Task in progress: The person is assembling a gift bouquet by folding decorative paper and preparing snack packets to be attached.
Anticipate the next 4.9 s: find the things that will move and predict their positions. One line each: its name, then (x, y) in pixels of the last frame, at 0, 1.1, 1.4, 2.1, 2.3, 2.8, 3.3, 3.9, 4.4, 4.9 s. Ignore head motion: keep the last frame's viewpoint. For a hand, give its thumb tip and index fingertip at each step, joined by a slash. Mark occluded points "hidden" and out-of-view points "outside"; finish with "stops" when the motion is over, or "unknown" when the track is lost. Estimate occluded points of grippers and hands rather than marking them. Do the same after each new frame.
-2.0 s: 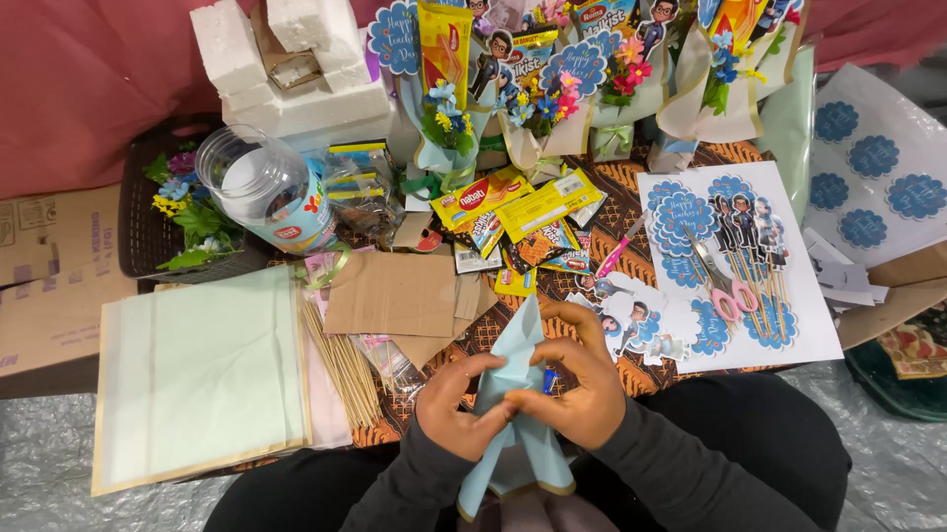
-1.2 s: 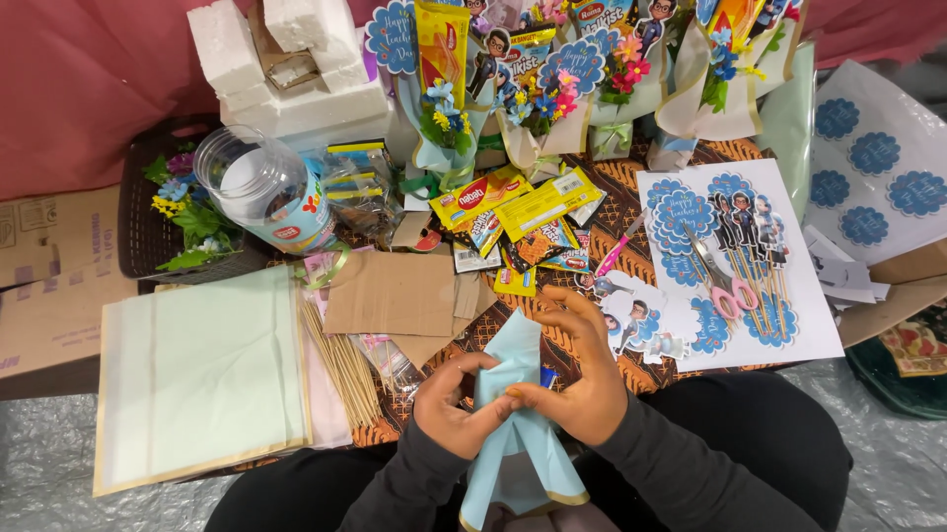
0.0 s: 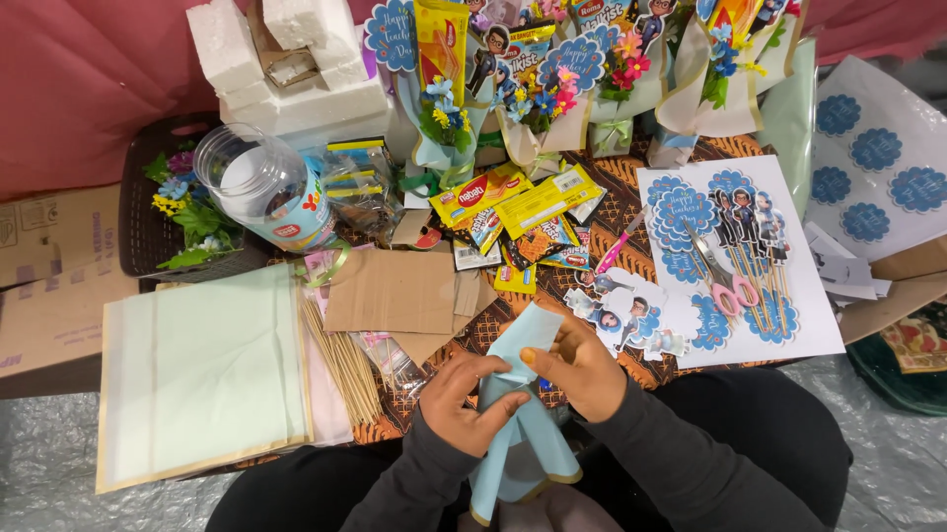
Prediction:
left hand: (528, 401)/(505, 372) (519, 412)/(494, 377) (511, 396)/(483, 359) (519, 395)/(499, 370) (521, 399)/(507, 378) (523, 405)/(507, 370) (526, 414)/(513, 378) (538, 429)/(526, 393) (539, 427)/(526, 394) (526, 411)/(512, 381)
right hand: (530, 360)/(526, 331) (525, 391)/(503, 363) (518, 374)/(497, 362) (533, 349)/(554, 379) (531, 356)/(555, 384) (534, 356)/(544, 364) (531, 372)/(524, 365) (529, 363)/(529, 359) (525, 358)/(534, 373) (520, 384)/(516, 376)

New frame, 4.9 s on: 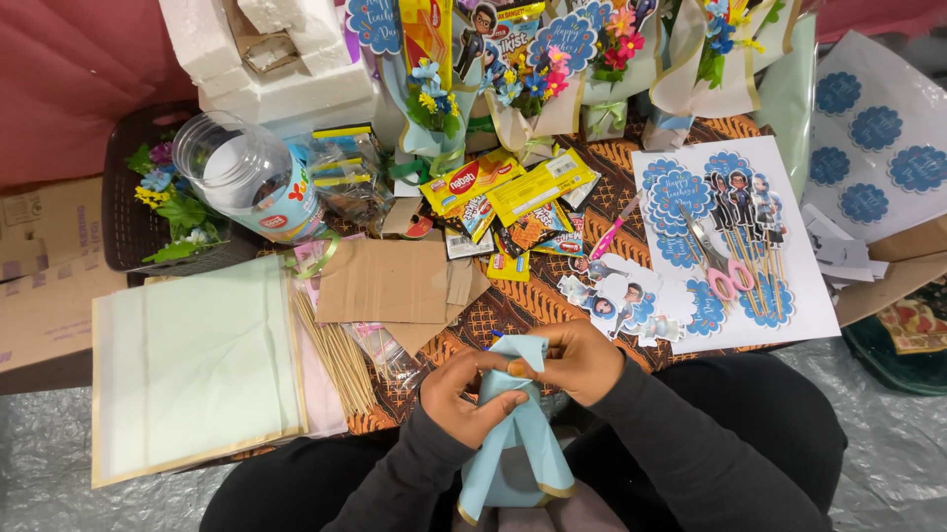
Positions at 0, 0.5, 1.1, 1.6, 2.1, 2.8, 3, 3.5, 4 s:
left hand: (522, 400)/(508, 370) (515, 389)/(492, 359) (522, 393)/(497, 354) (533, 416)/(522, 385) (527, 408)/(513, 372) (532, 413)/(518, 371) (530, 406)/(514, 363) (524, 395)/(504, 365) (496, 381)/(480, 348)
right hand: (516, 373)/(513, 364) (527, 359)/(521, 367) (534, 345)/(524, 342) (565, 307)/(559, 295) (529, 364)/(521, 359) (534, 346)/(513, 321) (527, 365)/(522, 357) (531, 362)/(512, 347) (509, 388)/(496, 373)

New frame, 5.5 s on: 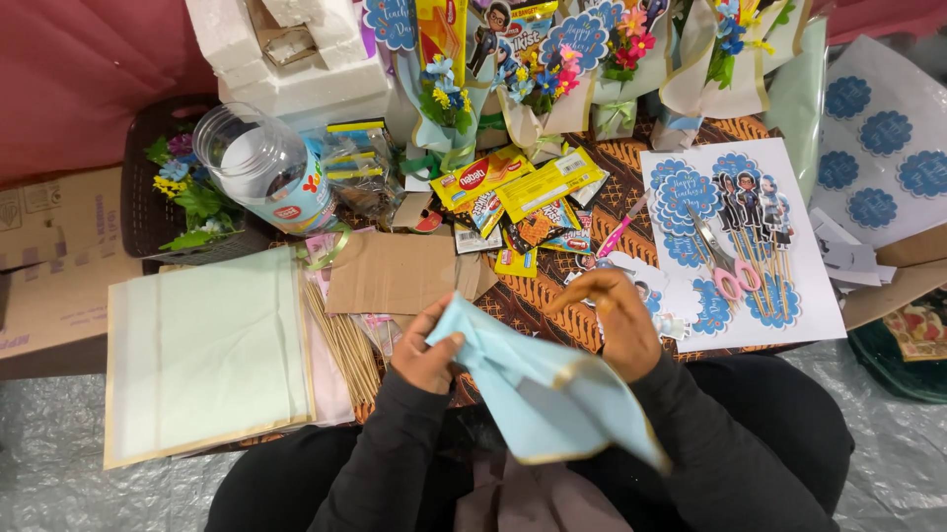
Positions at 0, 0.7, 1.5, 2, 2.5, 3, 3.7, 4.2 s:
light blue gold-edged paper bouquet wrap: (536, 384) (524, 257) (457, 266) (465, 270) (448, 280) (405, 296) (393, 305) (410, 290)
left hand: (464, 333)/(451, 296) (516, 358)/(493, 322) (492, 341)/(463, 308) (499, 340)/(476, 327) (485, 338)/(466, 320) (438, 319)/(424, 314) (450, 323)/(428, 313) (473, 337)/(444, 321)
right hand: (606, 303)/(566, 290) (515, 346)/(523, 332) (513, 350)/(512, 356) (498, 354)/(504, 358) (508, 360)/(510, 360) (539, 334)/(509, 350) (524, 330)/(515, 336) (522, 354)/(509, 336)

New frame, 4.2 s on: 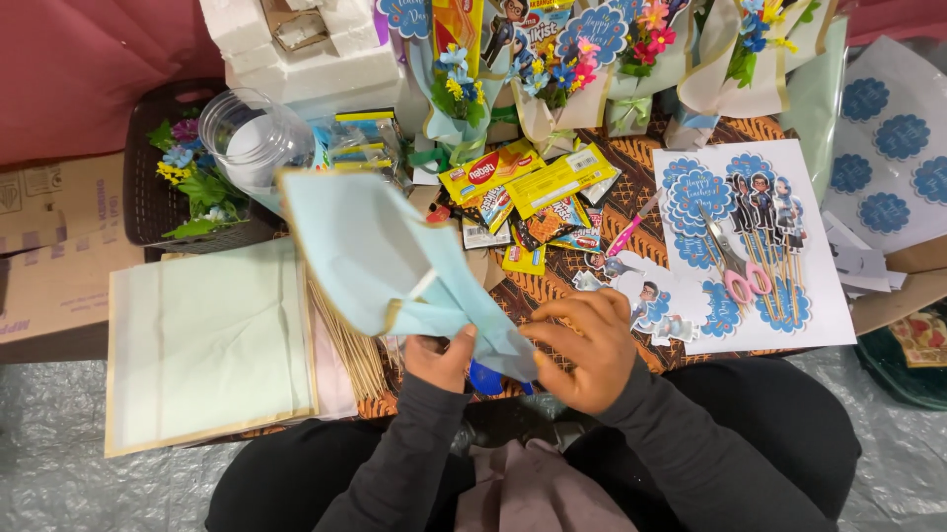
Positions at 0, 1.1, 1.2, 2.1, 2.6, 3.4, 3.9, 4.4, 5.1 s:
light blue gold-edged paper bouquet wrap: (417, 281) (546, 313) (544, 314) (501, 296) (504, 297) (525, 305) (485, 290) (462, 315) (477, 372)
left hand: (478, 331)/(449, 313) (530, 399)/(527, 350) (528, 397)/(525, 348) (528, 373)/(510, 333) (541, 369)/(501, 327) (525, 374)/(502, 328) (526, 372)/(496, 328) (458, 329)/(468, 289) (487, 363)/(485, 325)
right hand: (533, 350)/(519, 331) (623, 317)/(617, 263) (677, 281)/(653, 243) (575, 311)/(577, 302) (558, 295)/(560, 316) (508, 367)/(518, 354) (586, 331)/(606, 292) (545, 332)/(549, 290) (521, 415)/(540, 349)

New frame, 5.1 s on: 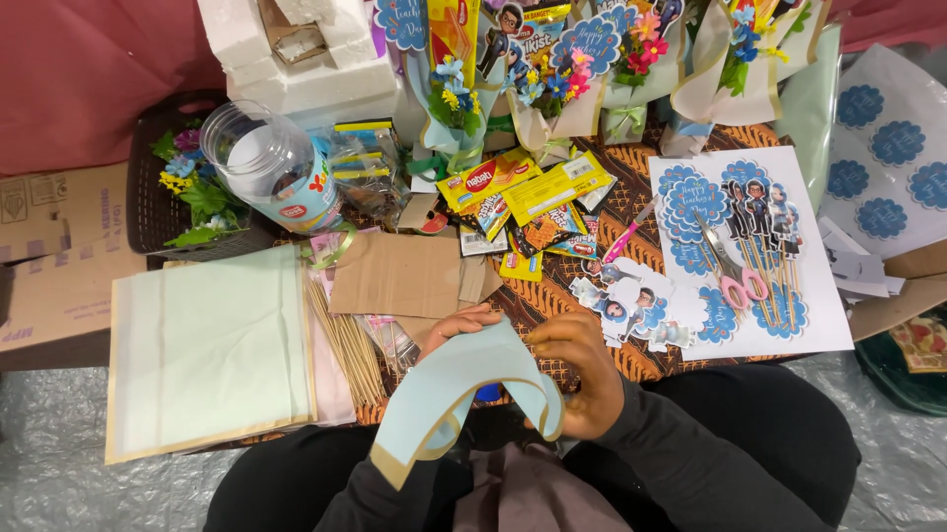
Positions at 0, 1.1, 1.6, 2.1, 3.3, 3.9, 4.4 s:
light blue gold-edged paper bouquet wrap: (473, 378) (503, 302) (500, 302) (494, 305) (518, 303) (471, 294) (463, 305)
left hand: (484, 370)/(482, 332) (523, 385)/(504, 344) (520, 383)/(491, 330) (522, 377)/(496, 336) (520, 368)/(484, 326) (512, 364)/(482, 323) (438, 316)/(342, 305)
right hand: (517, 420)/(535, 355) (533, 336)/(536, 336) (539, 333)/(544, 329) (560, 314)/(579, 281) (509, 352)/(533, 328) (509, 354)/(541, 288) (507, 372)/(505, 342)

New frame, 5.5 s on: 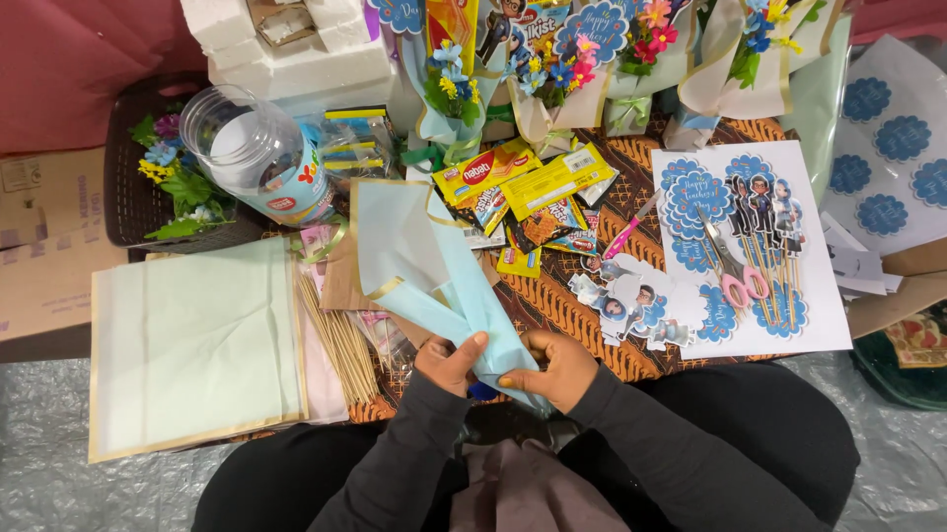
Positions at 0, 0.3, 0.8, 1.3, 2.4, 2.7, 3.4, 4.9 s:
light blue gold-edged paper bouquet wrap: (444, 293) (405, 291) (421, 297) (415, 318) (384, 310) (376, 314) (376, 325) (434, 285)
left hand: (489, 341)/(473, 331) (463, 326)/(446, 310) (494, 344)/(470, 318) (477, 325)/(454, 311) (477, 332)/(433, 308) (487, 344)/(454, 326) (473, 332)/(452, 321) (515, 354)/(489, 339)
right hand: (505, 383)/(510, 359) (511, 362)/(516, 312) (510, 354)/(521, 320) (499, 370)/(494, 348) (506, 342)/(510, 344) (511, 348)/(501, 347) (492, 366)/(508, 366) (509, 357)/(515, 320)

